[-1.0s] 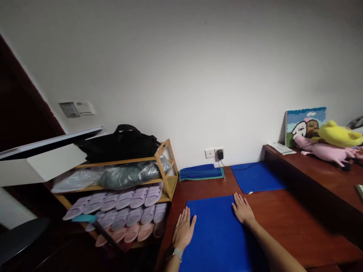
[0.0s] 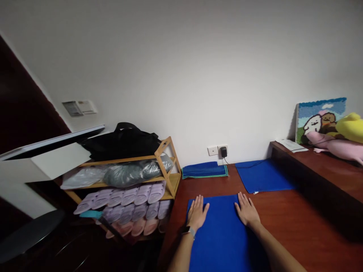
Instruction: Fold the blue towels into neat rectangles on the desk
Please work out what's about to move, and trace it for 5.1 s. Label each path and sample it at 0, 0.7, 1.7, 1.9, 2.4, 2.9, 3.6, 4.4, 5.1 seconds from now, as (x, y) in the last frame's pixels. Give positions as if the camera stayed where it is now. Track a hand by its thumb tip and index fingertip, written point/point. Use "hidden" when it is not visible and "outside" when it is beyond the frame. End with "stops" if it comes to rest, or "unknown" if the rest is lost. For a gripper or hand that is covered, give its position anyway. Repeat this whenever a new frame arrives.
left hand: (208, 204)/(203, 196) (202, 205)/(197, 197) (203, 205)/(197, 197) (192, 210)/(189, 201) (192, 208)/(190, 201) (190, 207)/(188, 201) (238, 220)/(231, 207) (199, 221)/(193, 210) (248, 230)/(243, 214)
right hand: (235, 203)/(239, 194) (235, 203)/(238, 193) (237, 202)/(238, 193) (237, 203)/(239, 193) (239, 205)/(241, 196) (240, 213)/(240, 202) (241, 213)/(240, 202) (243, 224)/(244, 212) (243, 227)/(241, 212)

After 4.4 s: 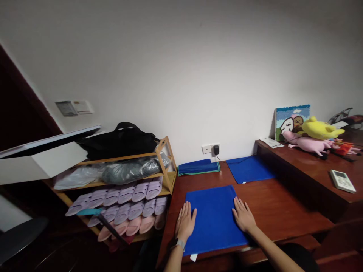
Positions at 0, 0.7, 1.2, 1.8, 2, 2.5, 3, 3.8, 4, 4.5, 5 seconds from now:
left hand: (196, 210)/(190, 202) (238, 211)/(234, 200) (201, 218)/(194, 208) (198, 217)/(193, 208) (209, 212)/(204, 204) (214, 218)/(209, 207) (196, 225)/(188, 215) (229, 221)/(224, 208) (238, 224)/(234, 210) unknown
right hand: (233, 209)/(234, 199) (234, 210)/(232, 200) (233, 209)/(234, 199) (236, 215)/(237, 204) (236, 215)/(236, 204) (236, 215)/(237, 204) (237, 218)/(237, 206) (238, 223)/(238, 211) (238, 224)/(237, 211) (238, 223)/(238, 211) (235, 215)/(236, 204)

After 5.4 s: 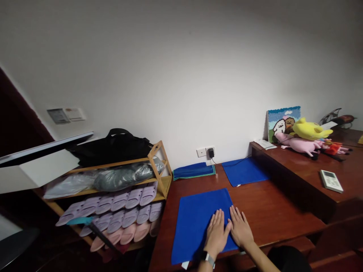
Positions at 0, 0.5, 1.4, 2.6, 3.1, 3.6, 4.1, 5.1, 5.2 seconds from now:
left hand: (228, 224)/(223, 211) (197, 228)/(189, 217) (192, 229)/(185, 218) (183, 220)/(178, 211) (183, 220)/(178, 211) (200, 207)/(196, 198) (218, 199)/(215, 192) (188, 203)/(183, 198) (189, 202)/(184, 197)
right hand: (229, 221)/(229, 208) (229, 220)/(230, 208) (225, 208)/(227, 198) (224, 204)/(225, 195) (222, 198)/(224, 190) stops

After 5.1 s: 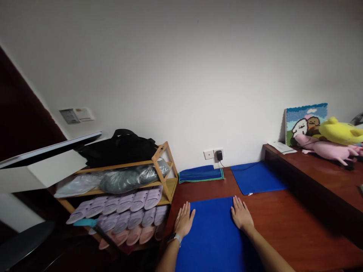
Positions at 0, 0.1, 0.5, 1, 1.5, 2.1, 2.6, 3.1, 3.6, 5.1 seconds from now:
left hand: (194, 210)/(189, 203) (195, 209)/(190, 202) (238, 208)/(235, 199) (192, 212)/(188, 204) (183, 220)/(183, 213) (182, 219)/(183, 213) (238, 215)/(234, 202) (210, 224)/(203, 211) (194, 225)/(186, 214) (190, 239)/(187, 225)
right hand: (232, 207)/(234, 198) (232, 207)/(233, 198) (234, 211)/(232, 199) (233, 207)/(234, 198) (233, 207)/(234, 198) (235, 216)/(237, 205) (235, 217)/(235, 205) (235, 216)/(237, 205) (235, 222)/(238, 209) (238, 234)/(239, 220)

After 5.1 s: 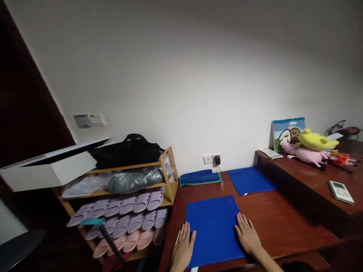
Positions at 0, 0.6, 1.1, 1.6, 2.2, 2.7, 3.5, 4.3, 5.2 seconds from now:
left hand: (193, 234)/(190, 223) (243, 236)/(240, 221) (199, 247)/(196, 233) (194, 253)/(191, 238) (248, 246)/(244, 227) (194, 252)/(188, 236) (228, 222)/(223, 211) (196, 227)/(189, 218) (232, 216)/(228, 204)
right hand: (236, 227)/(236, 216) (240, 241)/(236, 225) (239, 237)/(239, 224) (241, 243)/(241, 228) (242, 247)/(238, 232) (242, 245)/(242, 231) (234, 221)/(235, 211) (235, 220)/(236, 210) (233, 214)/(231, 205)

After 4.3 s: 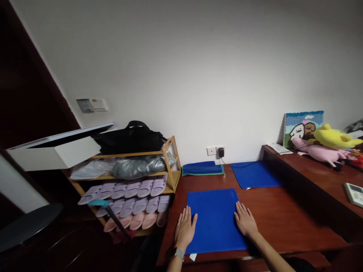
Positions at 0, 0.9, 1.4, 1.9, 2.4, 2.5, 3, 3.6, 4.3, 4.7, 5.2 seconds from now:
left hand: (196, 216)/(189, 207) (232, 209)/(230, 197) (201, 206)/(195, 199) unknown
right hand: (236, 212)/(236, 203) (234, 206)/(232, 197) (234, 205)/(234, 196) (232, 199)/(233, 192) (230, 196)/(231, 189) (230, 196)/(231, 189) (231, 197)/(231, 189) (230, 197)/(232, 190) (230, 197)/(231, 190) (237, 197)/(236, 190) (238, 233)/(237, 219)

